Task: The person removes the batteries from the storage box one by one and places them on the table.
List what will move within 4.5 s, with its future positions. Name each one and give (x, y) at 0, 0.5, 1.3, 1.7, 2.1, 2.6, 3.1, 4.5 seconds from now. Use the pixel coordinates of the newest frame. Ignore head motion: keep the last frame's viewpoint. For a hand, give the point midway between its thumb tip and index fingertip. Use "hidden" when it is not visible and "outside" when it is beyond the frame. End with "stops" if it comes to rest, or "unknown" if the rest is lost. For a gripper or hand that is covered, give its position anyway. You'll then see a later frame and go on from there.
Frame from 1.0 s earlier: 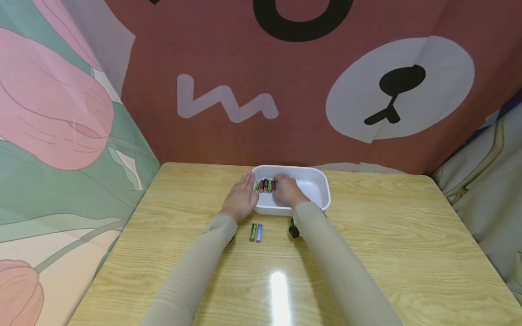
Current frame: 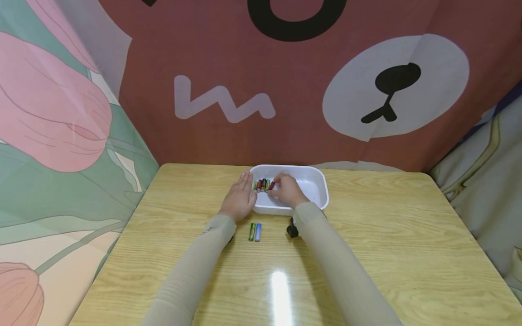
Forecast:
red battery: (272, 186) (271, 185) (271, 184) (273, 185) (276, 186) (279, 191) (277, 198) (269, 220)
right hand: (273, 188) (273, 187) (272, 184) (276, 185) (279, 187) (282, 193) (280, 199) (272, 222)

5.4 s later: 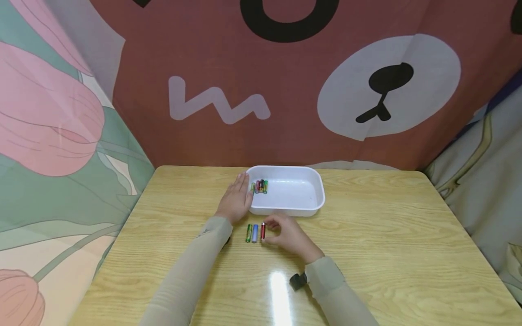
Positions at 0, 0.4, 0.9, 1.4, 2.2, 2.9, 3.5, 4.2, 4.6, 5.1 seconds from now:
right hand: (264, 233) (265, 233) (265, 233) (265, 235) (264, 236) (264, 232) (267, 223) (271, 205) (270, 198) (269, 192)

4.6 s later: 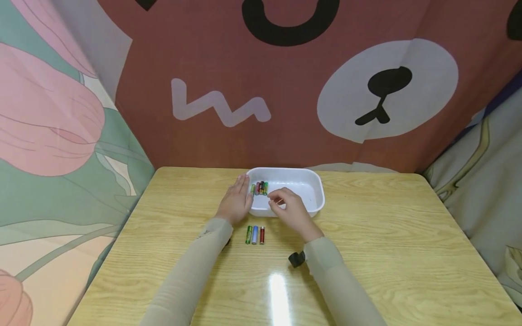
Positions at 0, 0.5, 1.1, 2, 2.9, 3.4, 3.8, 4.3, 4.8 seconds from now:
right hand: (270, 199) (270, 193) (269, 189) (267, 189) (267, 190) (268, 192) stops

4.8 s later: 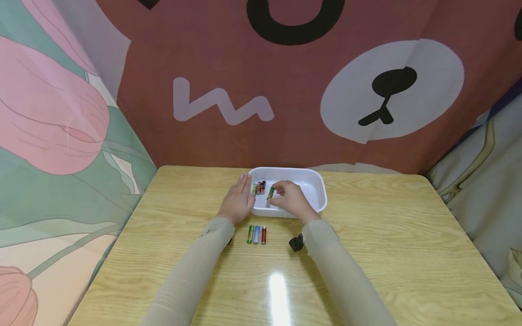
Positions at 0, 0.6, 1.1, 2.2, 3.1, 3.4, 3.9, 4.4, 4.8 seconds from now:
green and yellow battery: (271, 194) (272, 197) (274, 199) (275, 213) (273, 228) (272, 231) (271, 235) stops
right hand: (272, 194) (274, 198) (277, 200) (277, 215) (274, 228) (273, 232) (272, 236) stops

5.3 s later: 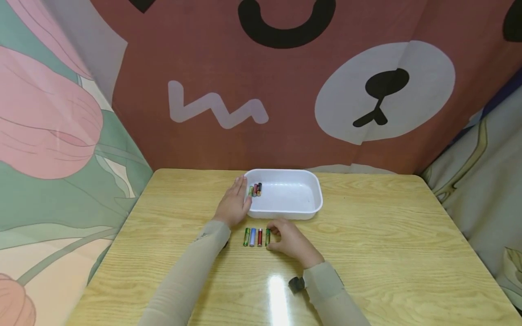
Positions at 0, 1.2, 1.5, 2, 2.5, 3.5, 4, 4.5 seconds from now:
right hand: (269, 238) (268, 231) (268, 228) (271, 217) (273, 200) (269, 187) (265, 187) (262, 186)

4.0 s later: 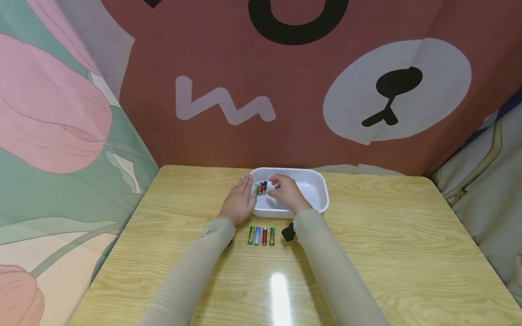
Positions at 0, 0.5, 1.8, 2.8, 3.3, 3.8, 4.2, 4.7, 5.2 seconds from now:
black and copper battery: (265, 187) (265, 187) (265, 188) (267, 189) (268, 192) (270, 195) (271, 196) (274, 197) (277, 201)
right hand: (270, 186) (268, 185) (267, 190) (268, 193) (269, 195) (272, 196) (273, 197) (277, 197) (280, 202)

